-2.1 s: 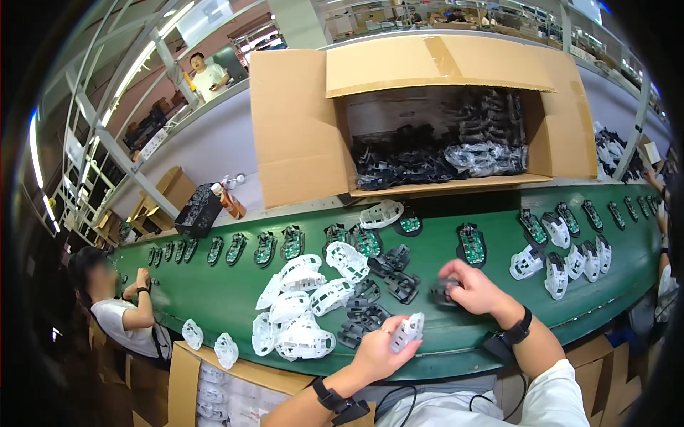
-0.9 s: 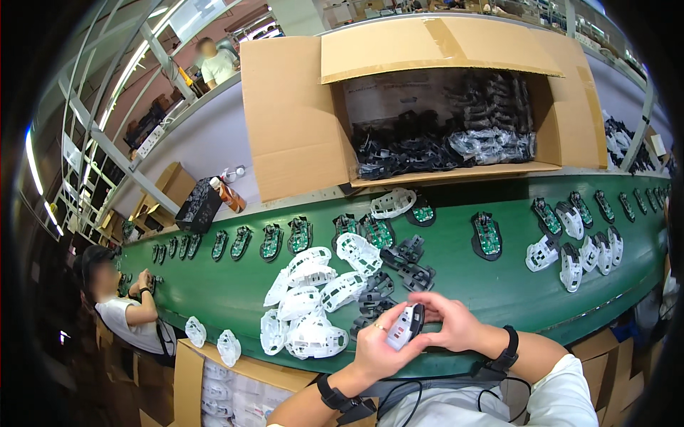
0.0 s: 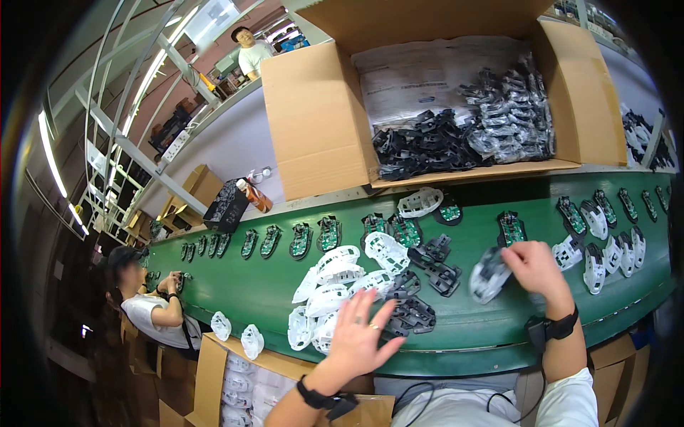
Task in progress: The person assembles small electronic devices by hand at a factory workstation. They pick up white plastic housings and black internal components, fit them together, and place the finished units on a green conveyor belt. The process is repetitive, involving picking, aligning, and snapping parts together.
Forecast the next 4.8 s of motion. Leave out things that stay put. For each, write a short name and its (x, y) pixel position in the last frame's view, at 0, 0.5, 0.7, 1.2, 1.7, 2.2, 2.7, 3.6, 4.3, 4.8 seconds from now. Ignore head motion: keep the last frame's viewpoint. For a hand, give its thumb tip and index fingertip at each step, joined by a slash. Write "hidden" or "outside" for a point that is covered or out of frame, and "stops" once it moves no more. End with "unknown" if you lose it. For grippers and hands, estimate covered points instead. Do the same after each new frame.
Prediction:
white mouse housing: (487, 279) (542, 262) stops
white mouse housing: (373, 284) (373, 284) (379, 285) (346, 319) (363, 303) (391, 327) (396, 327) (501, 272) stops
white mouse housing: (386, 252) (386, 252) (386, 252) (386, 252) (386, 252) (386, 252) (386, 252) (391, 250) (312, 273) hidden
pile of white mouse housings: (324, 304) (270, 299) (275, 302) (275, 302) (275, 302) (275, 302) (275, 302) (275, 302) (272, 297) (280, 295)
black plastic button piece: (499, 259) (547, 242) stops
black plastic button piece: hidden (438, 279) (439, 290) (450, 285) (457, 275) (413, 317) (413, 319) (504, 252) stops
black plastic button piece: hidden hidden hidden hidden hidden hidden hidden (425, 256) (442, 269) (443, 271)
mouse base with green circuit board: (406, 231) (406, 231) (406, 231) (406, 231) (406, 231) (406, 231) (406, 231) (406, 231) (406, 231) (351, 254)
left hand: (401, 337)/(392, 302) (332, 303)/(319, 290) (380, 295)/(374, 268) (357, 319)/(331, 298) (369, 310)/(363, 294) (416, 335)/(396, 305) (407, 332)/(395, 310) (389, 275)/(401, 252) (316, 300)/(315, 295) (361, 283)/(345, 261)
right hand: (499, 259)/(502, 259) (438, 297)/(435, 279) (447, 293)/(436, 281) (463, 290)/(462, 273) (452, 287)/(454, 263) (420, 343)/(412, 301) (409, 338)/(409, 305) (448, 271)/(434, 248) (451, 264)/(444, 252) (439, 281)/(445, 257)

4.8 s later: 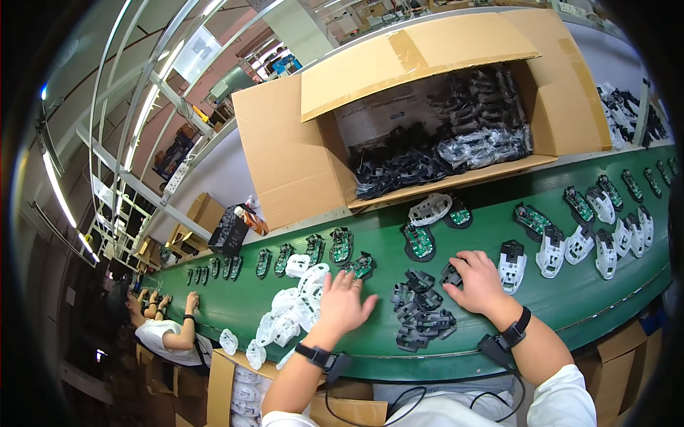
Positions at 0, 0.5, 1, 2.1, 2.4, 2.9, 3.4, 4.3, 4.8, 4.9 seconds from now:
white mouse housing: (430, 209) (437, 206) (421, 254) (371, 322) (368, 333) (368, 345) (355, 346) (454, 268) stops
white mouse housing: hidden hidden hidden (328, 300) (328, 300) (328, 300) (328, 300) (328, 299) (343, 326) (359, 347)
black plastic button piece: (452, 276) (452, 274) (449, 271) (402, 308) (391, 327) (390, 335) (375, 345) (481, 252) stops
pile of black plastic pieces: (421, 312) (421, 312) (421, 312) (421, 312) (421, 312) (421, 312) (421, 312) (389, 308) (350, 302) (350, 302)
mouse base with green circuit board: (359, 268) (362, 250) stops
left hand: (372, 295)/(354, 275) (440, 220)/(423, 209) (420, 270)/(420, 236) (392, 340)/(368, 317) (393, 345)/(370, 319) (395, 357)/(372, 324) (369, 337)/(365, 341) (344, 319)/(334, 299) (339, 331)/(334, 313) (361, 344)/(355, 326)
right hand: (449, 287)/(453, 262) (446, 289)/(452, 261) (444, 285)/(451, 261) (407, 334)/(401, 294) (395, 350)/(384, 312) (390, 359)/(387, 324) (382, 350)/(378, 340) (391, 345)/(386, 305) (404, 287)/(404, 272) (410, 294)/(411, 281)

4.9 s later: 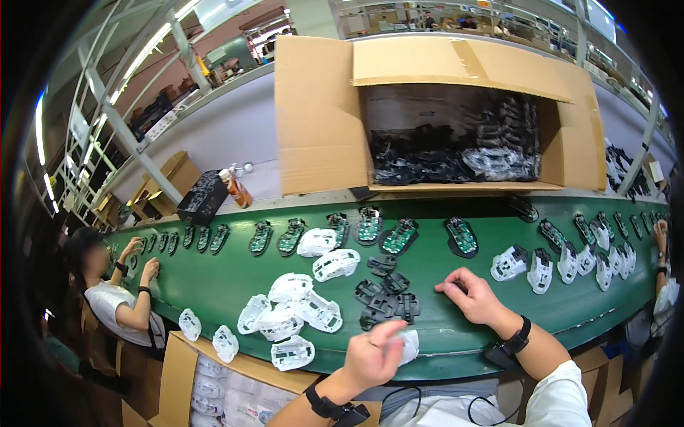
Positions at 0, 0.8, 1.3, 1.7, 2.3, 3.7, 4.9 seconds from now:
white mouse housing: (404, 346) (400, 332) (405, 344) (390, 341) (487, 293) stops
white mouse housing: (320, 311) (320, 311) (320, 311) (320, 311) (328, 305) (379, 334) (454, 275)
black plastic button piece: (460, 288) (419, 325) (415, 337) (404, 338) (493, 274) stops
black plastic button piece: hidden hidden hidden (410, 307) (410, 307) (398, 325) (463, 261)
left hand: (403, 342)/(400, 321) (412, 335)/(397, 311) (426, 352)/(400, 308) (392, 335)/(391, 334) (342, 315)/(333, 289) (398, 345)/(383, 320) (349, 269)/(337, 250)
right hand: (445, 289)/(442, 277) (418, 346)/(414, 311) (413, 357)/(405, 323) (412, 344)/(405, 330) (434, 313)/(430, 289) (392, 347)/(394, 306) (415, 298)/(402, 281)

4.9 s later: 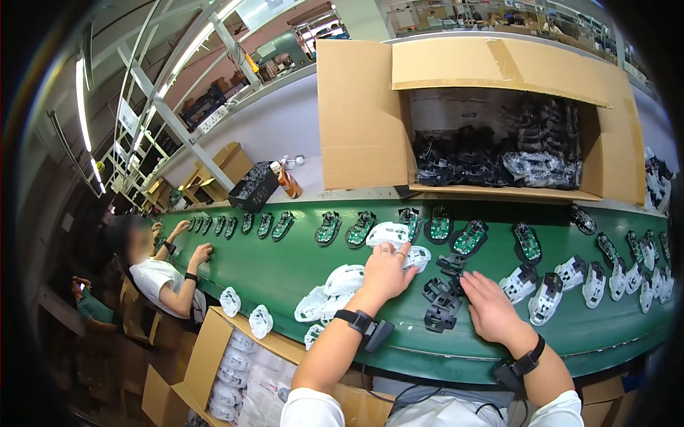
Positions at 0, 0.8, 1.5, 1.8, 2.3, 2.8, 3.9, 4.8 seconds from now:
white mouse housing: (544, 303) (544, 303) (544, 303) (544, 303) (544, 303) (566, 303) (555, 307) (555, 307)
white mouse housing: (516, 286) (516, 286) (516, 286) (516, 286) (516, 286) (563, 267) (558, 271) (558, 271)
white mouse housing: (413, 258) (397, 301) (422, 314) (430, 321) (422, 319) (503, 295) stops
white mouse housing: (387, 235) (387, 235) (387, 235) (387, 235) (387, 235) (396, 234) (387, 313) (407, 333)
black plastic button piece: (527, 273) (527, 273) (527, 273) (527, 273) (527, 273) (567, 254) stops
black plastic button piece: (460, 285) (475, 288) (439, 311) (441, 317) (433, 321) (511, 276) stops
pile of black plastic pieces: (444, 299) (444, 299) (444, 299) (444, 299) (444, 299) (444, 299) (406, 287) hidden
left hand: (412, 267)/(402, 246) (409, 316)/(383, 289) (433, 331)/(418, 295) (435, 340)/(426, 303) (423, 308)/(417, 320) (392, 248)/(388, 218) (396, 320)/(381, 306) (411, 344)/(409, 325)
right hand: (476, 301)/(465, 283) (469, 306)/(479, 275) (437, 338)/(441, 302) (429, 344)/(434, 308) (429, 335)/(430, 324) (525, 264)/(531, 253) (398, 325)/(406, 276) (455, 297)/(460, 285)

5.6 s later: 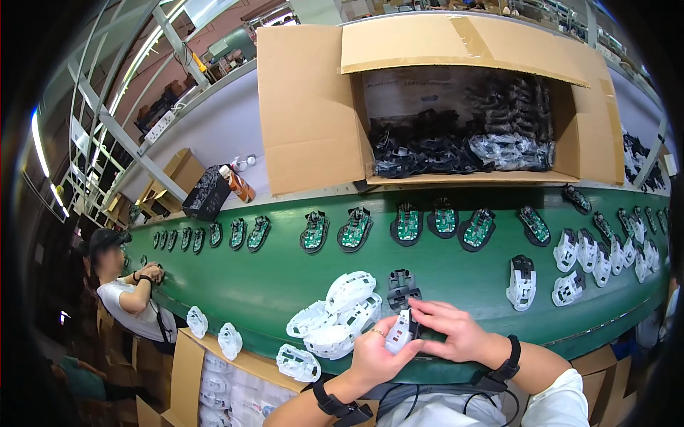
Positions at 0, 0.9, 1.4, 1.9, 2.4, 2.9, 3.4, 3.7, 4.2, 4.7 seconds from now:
white mouse housing: (399, 332) (403, 336) (471, 280) stops
white mouse housing: hidden (323, 342) (301, 308) (287, 306) (375, 315) (372, 322) (369, 320) (371, 332) (370, 327) (395, 296)
white mouse housing: (310, 318) (310, 318) (276, 301) (243, 295) (255, 300) stops
black plastic button piece: (414, 323) (396, 324) (464, 266) stops
black plastic button piece: hidden hidden (417, 317) (421, 319) (425, 322) (417, 318) (394, 314) (387, 323) (385, 324) (414, 279)
left hand: (419, 342)/(402, 318) (400, 331)/(390, 317) (312, 322)/(298, 296) (287, 300)/(270, 295) (365, 310)/(363, 290) (361, 339)/(372, 308) (381, 333)/(370, 306) (387, 343)/(374, 311) (378, 337)/(371, 316) (360, 305)/(350, 285)
right hand: (418, 350)/(414, 310) (430, 321)/(427, 319) (421, 330)/(408, 308) (429, 331)/(423, 306) (430, 337)/(417, 308) (418, 335)/(413, 304) (399, 338)/(395, 300) (392, 346)/(390, 306) (383, 342)/(384, 312) (424, 280)/(420, 281)

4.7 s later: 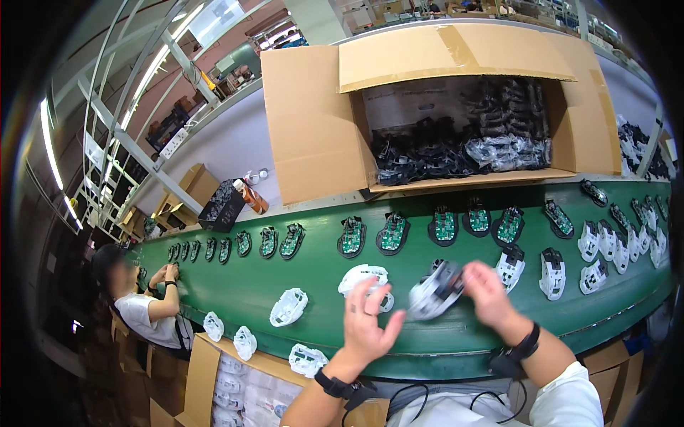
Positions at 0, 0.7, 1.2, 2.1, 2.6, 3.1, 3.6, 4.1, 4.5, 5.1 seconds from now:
white mouse housing: (432, 296) (480, 277) (480, 277) (480, 277) (480, 277) hidden hidden hidden hidden hidden
white mouse housing: (378, 300) (379, 305) (383, 314) (400, 335) (394, 331) (487, 265) (484, 273) stops
white mouse housing: (361, 279) (361, 279) (361, 279) (361, 279) (361, 279) (372, 308) (371, 305) (353, 314) (367, 303) (369, 317)
black plastic button piece: (450, 278) (487, 258) (487, 258) (487, 258) (487, 258) hidden hidden hidden hidden hidden
black plastic button piece: (433, 287) (430, 284) (417, 318) (412, 324) (406, 327) (495, 240) (478, 255) stops
black plastic button piece: (438, 267) (438, 267) (438, 267) (438, 267) (438, 267) (438, 267) (417, 288) (428, 295) (418, 305) (383, 310)
left hand: (398, 307)/(387, 287) (397, 316)/(364, 292) (394, 322)/(373, 304) (418, 343)/(401, 321) (402, 321)/(396, 318) (375, 322)/(356, 293) (383, 332)/(389, 297) (367, 324)/(357, 296) (373, 320)/(366, 301) (378, 325)/(372, 318)
right hand: (458, 278)/(454, 280) (433, 306)/(424, 285) (426, 342)/(424, 303) (408, 351)/(403, 320) (414, 327)/(414, 323) (506, 231)/(500, 234) (434, 301)/(427, 291) (441, 310)/(423, 286) (420, 324)/(420, 287) (392, 337)/(394, 298)

